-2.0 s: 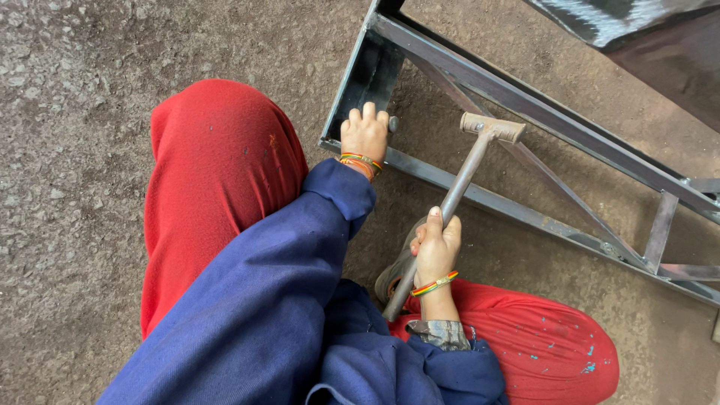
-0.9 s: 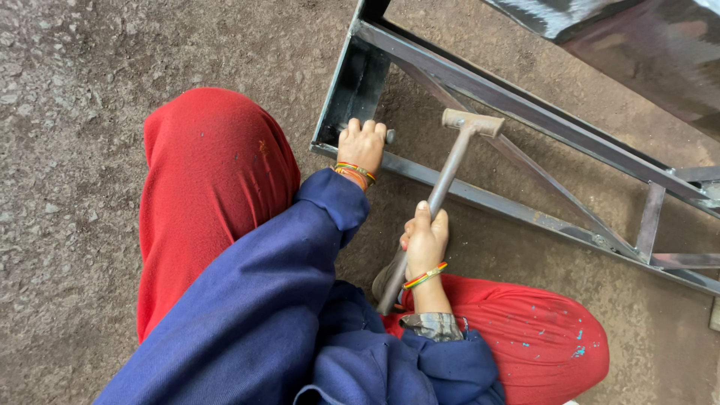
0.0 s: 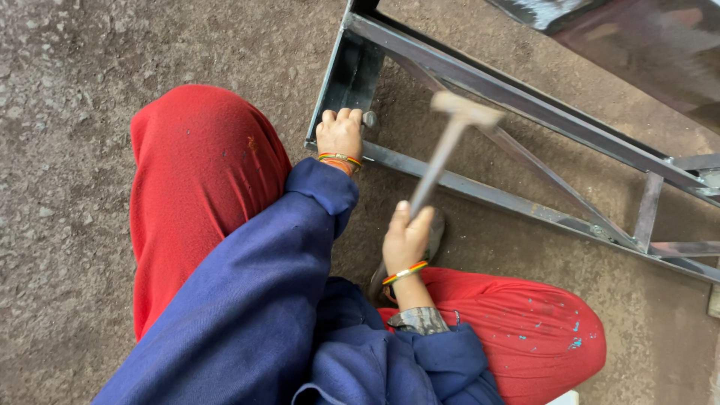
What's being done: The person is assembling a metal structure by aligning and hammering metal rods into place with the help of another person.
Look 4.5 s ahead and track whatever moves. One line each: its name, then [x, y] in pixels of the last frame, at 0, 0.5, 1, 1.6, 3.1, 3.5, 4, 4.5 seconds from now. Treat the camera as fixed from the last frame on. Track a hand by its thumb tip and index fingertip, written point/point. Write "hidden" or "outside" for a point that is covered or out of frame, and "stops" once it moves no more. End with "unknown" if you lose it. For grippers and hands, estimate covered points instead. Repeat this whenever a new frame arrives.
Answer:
metal hammer: [430, 178] [446, 176] [456, 173] [409, 187] [428, 193] [425, 193] [425, 194] [388, 179]
short steel punch: [359, 120] [370, 130] [369, 127] [363, 126] [349, 91] [351, 97] [342, 93] [340, 101]
left hand: [353, 123]/[356, 119] [369, 133]/[371, 132] [364, 129]/[367, 126] [356, 127]/[359, 124] [353, 107]/[344, 92] [352, 113]/[343, 96] [344, 108]/[336, 95] [343, 113]/[338, 101]
right hand: [403, 203]/[409, 213] [427, 194]/[423, 203] [432, 196]/[428, 208] [395, 212]/[397, 222] [412, 207]/[407, 221] [410, 206]/[404, 222] [407, 209]/[402, 225] [379, 197]/[385, 206]

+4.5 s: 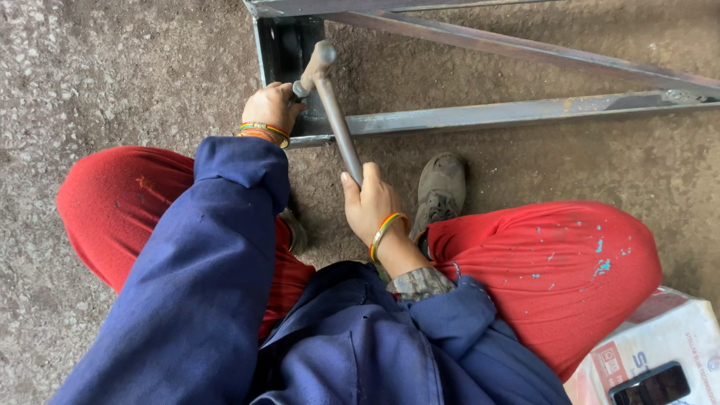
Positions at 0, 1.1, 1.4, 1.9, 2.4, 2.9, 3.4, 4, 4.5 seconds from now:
metal hammer: [347, 150] [358, 129] [345, 149] [365, 129] [335, 144] [370, 122] [345, 136] [364, 123] [340, 148]
right hand: [345, 172]/[361, 176] [352, 164]/[367, 170] [342, 168]/[357, 174] [353, 160]/[370, 167] [338, 168]/[353, 173] [359, 147]/[373, 157] [343, 171]/[360, 173] [355, 161]/[370, 166] [345, 175]/[362, 182]

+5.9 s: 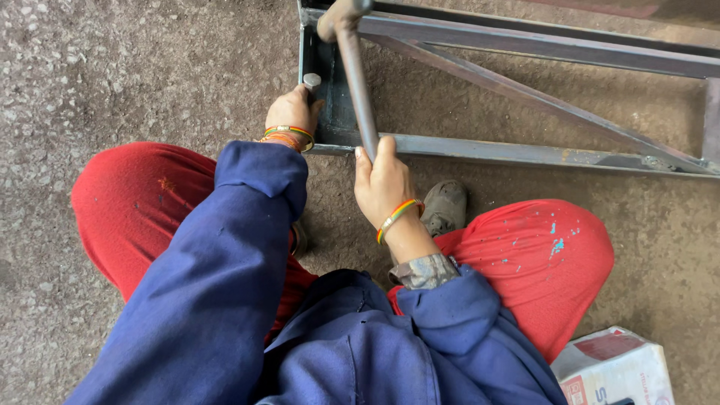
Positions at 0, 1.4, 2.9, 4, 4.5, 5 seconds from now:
metal hammer: [364, 118] [348, 154] [379, 125] [391, 114] [381, 126] [389, 122]
short steel punch: [309, 90] [300, 116] [308, 89] [313, 95] [312, 103] [313, 94]
right hand: [356, 152]/[374, 155] [347, 170]/[364, 171] [372, 159]/[384, 168] [380, 152]/[391, 157] [373, 163]/[388, 170] [381, 156]/[392, 165]

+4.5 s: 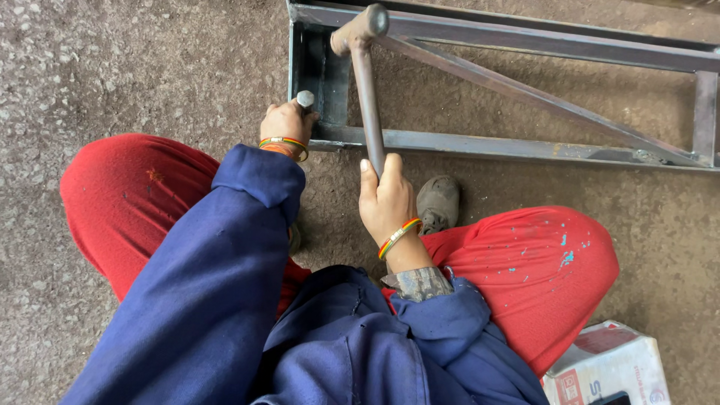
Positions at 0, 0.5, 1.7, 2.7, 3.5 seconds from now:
metal hammer: [372, 129] [378, 125] [382, 125] [419, 228] [377, 236]
short steel punch: [304, 106] [305, 97] [316, 110] [355, 221] [335, 206]
left hand: [317, 118]/[305, 113] [318, 111]/[306, 108] [328, 119]/[317, 116] [351, 226]/[360, 218] [435, 193]/[459, 173]
right hand: [365, 166]/[380, 172] [372, 160]/[384, 168] [372, 162]/[388, 170] [409, 199]/[412, 202] [382, 198]/[383, 194]

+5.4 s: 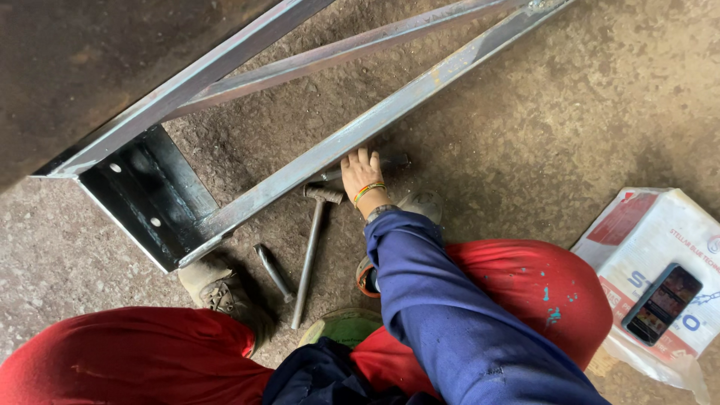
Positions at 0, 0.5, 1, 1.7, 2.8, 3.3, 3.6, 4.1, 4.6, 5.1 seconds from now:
long flat chisel: [343, 172] [345, 180] [353, 219] [170, 284] [290, 176] [272, 159] [289, 151] [291, 171] [276, 183] [313, 167]
right hand: [348, 171]/[348, 159] [354, 177]/[351, 167] [361, 209]/[359, 205] [268, 335]/[259, 288] [305, 176]/[295, 167] [280, 174]/[273, 160] [299, 159]/[291, 147] [285, 180]/[285, 165] [266, 197]/[277, 183] [298, 183]/[308, 171]

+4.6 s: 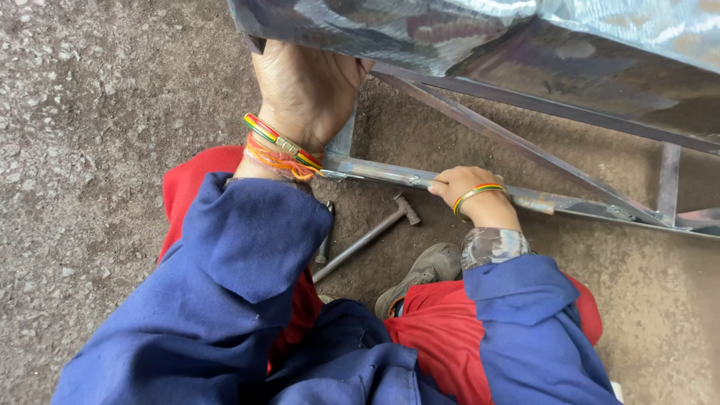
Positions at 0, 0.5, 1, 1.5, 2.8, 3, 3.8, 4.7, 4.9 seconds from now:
long flat chisel: [444, 185] [471, 195] [468, 190] [464, 187] [395, 204] [387, 214] [351, 227] [354, 197] [358, 166]
left hand: [275, 2]/outside [290, 8]/outside [258, 3]/outside outside/[315, 7] outside/[314, 10] unknown
right hand: [426, 186]/[429, 182] [448, 194]/[450, 192] [447, 195]/[450, 189] [445, 193]/[448, 185] [403, 214]/[403, 198] [396, 228]/[397, 207] [353, 235]/[347, 228] [352, 208]/[342, 211] [356, 186]/[346, 190]

